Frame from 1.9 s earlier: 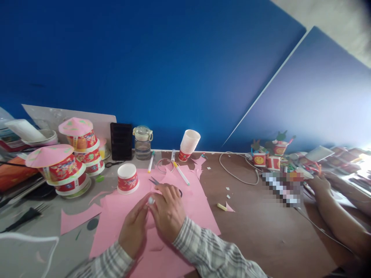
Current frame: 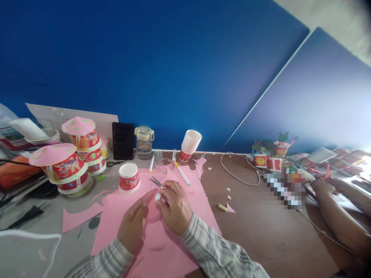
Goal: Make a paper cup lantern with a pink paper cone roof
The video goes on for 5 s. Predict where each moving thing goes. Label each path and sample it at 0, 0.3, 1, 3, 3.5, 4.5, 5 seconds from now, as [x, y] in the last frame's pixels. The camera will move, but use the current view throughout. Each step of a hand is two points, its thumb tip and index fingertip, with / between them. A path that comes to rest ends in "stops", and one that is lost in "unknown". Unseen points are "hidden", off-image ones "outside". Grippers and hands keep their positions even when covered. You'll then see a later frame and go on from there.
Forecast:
pink paper cone roof: [152, 210] [151, 216] [150, 205] [153, 218] [155, 212] [152, 211] [153, 215]

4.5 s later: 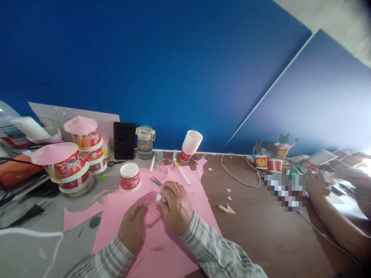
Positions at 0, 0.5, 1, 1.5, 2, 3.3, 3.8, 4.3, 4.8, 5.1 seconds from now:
pink paper cone roof: [152, 211] [153, 215] [150, 207] [148, 207] [146, 204] [154, 198] [155, 197] [168, 175] [128, 169] [123, 174]
short red paper cup: [130, 178] [130, 178] [130, 178] [130, 178] [130, 178] [130, 178] [130, 178] [130, 178] [129, 182] [128, 186]
small white glue piece: [159, 198] [156, 199] [170, 184] [169, 192] [171, 185] hidden [174, 183] hidden hidden hidden
left hand: [149, 206]/[155, 200] [151, 209]/[155, 195] [146, 204]/[147, 189] [143, 201]/[148, 189] [141, 197]/[147, 188] [144, 198]/[148, 192] [147, 199]/[148, 192] [133, 195]/[131, 184] [136, 190]/[120, 172] [133, 189]/[123, 174]
right hand: [158, 200]/[158, 199] [154, 200]/[153, 199] [171, 186]/[168, 183] [171, 194]/[166, 191] [171, 183]/[171, 182] unknown

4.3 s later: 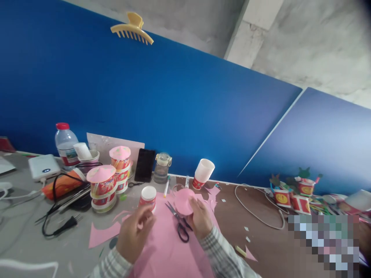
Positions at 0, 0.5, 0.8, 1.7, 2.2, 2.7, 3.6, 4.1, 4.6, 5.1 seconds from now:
pink paper cone roof: [184, 202] [148, 191] [144, 195] [145, 196] [142, 197] [149, 195] [150, 196] [161, 205] [163, 222] [163, 222]
short red paper cup: [148, 199] [146, 204] [145, 208] [146, 208] [145, 209] [148, 207] [148, 208] [158, 219] [162, 237] [162, 237]
left hand: [155, 217]/[152, 206] [152, 213]/[140, 193] [149, 212]/[142, 195] [150, 211]/[143, 195] [149, 210]/[144, 198] [150, 210]/[144, 195] [152, 212]/[145, 194] [158, 225]/[155, 207] [141, 204]/[145, 193] [146, 181]/[149, 170]
right hand: [185, 195]/[179, 197] [149, 191]/[145, 177] [142, 201]/[140, 184] [145, 192]/[145, 178] [139, 199]/[136, 193] [150, 184]/[147, 176] [165, 190]/[164, 177] [196, 215]/[188, 198] [202, 210]/[195, 203] [201, 210]/[196, 203]

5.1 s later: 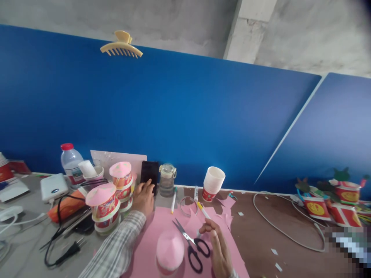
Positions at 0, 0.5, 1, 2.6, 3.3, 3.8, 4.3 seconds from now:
pink paper cone roof: [170, 249] [170, 249] [170, 249] [170, 249] [169, 244] [163, 239] [168, 245]
short red paper cup: [169, 269] [169, 269] [169, 269] [169, 269] [169, 267] [168, 261] [168, 267]
left hand: [151, 196]/[154, 184] [157, 182]/[139, 171] [157, 179]/[137, 171] [138, 199]/[134, 188] [179, 265]/[167, 229] [173, 258]/[166, 234] [175, 265]/[167, 236]
right hand: [213, 231]/[207, 222] [208, 231]/[204, 222] [206, 233]/[200, 225] [205, 234]/[201, 225] [191, 242]/[191, 238] [191, 248]/[192, 244] [192, 251]/[192, 247]

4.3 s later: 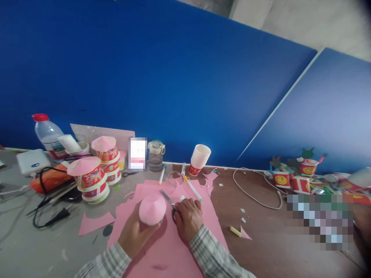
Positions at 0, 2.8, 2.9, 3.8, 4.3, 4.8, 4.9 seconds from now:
pink paper cone roof: [152, 208] [161, 214] [158, 212] [151, 200] [146, 201] stops
short red paper cup: [152, 224] [160, 229] [159, 229] [153, 219] [148, 219] stops
white marker with green end: [195, 190] [193, 203] [197, 201] [193, 200] [188, 213] [177, 221] [178, 223]
left hand: [159, 222]/[152, 201] [163, 229]/[160, 208] [162, 228]/[158, 207] [152, 218]/[154, 204] [153, 219]/[149, 201] [155, 224]/[153, 204] [154, 223]/[152, 204]
right hand: [175, 212]/[175, 210] [189, 195]/[183, 190] [193, 192]/[186, 190] [198, 200]/[187, 192] [182, 212]/[181, 199] [168, 222]/[171, 205] [169, 221]/[172, 204]

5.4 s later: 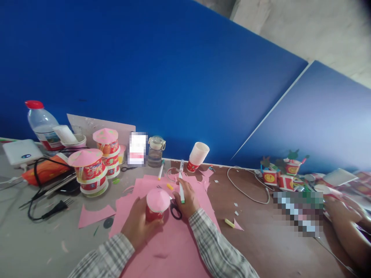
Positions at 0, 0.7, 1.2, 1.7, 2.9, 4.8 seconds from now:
pink paper cone roof: [158, 199] [158, 203] [157, 204] [154, 207] stops
white marker with green end: [181, 191] [181, 183] [160, 219] [185, 221] [177, 225] [187, 206]
yellow marker cap: [170, 187] [178, 180] [151, 218] [135, 204] [138, 206] [183, 189]
left hand: [164, 219]/[160, 200] [162, 226]/[152, 191] [141, 222]/[149, 207] [125, 198]/[135, 199] [138, 209]/[140, 194] unknown
right hand: [175, 192]/[176, 180] [182, 182]/[183, 173] [160, 218]/[155, 203] [182, 228]/[170, 216] [180, 227]/[157, 220] [193, 207]/[184, 191]

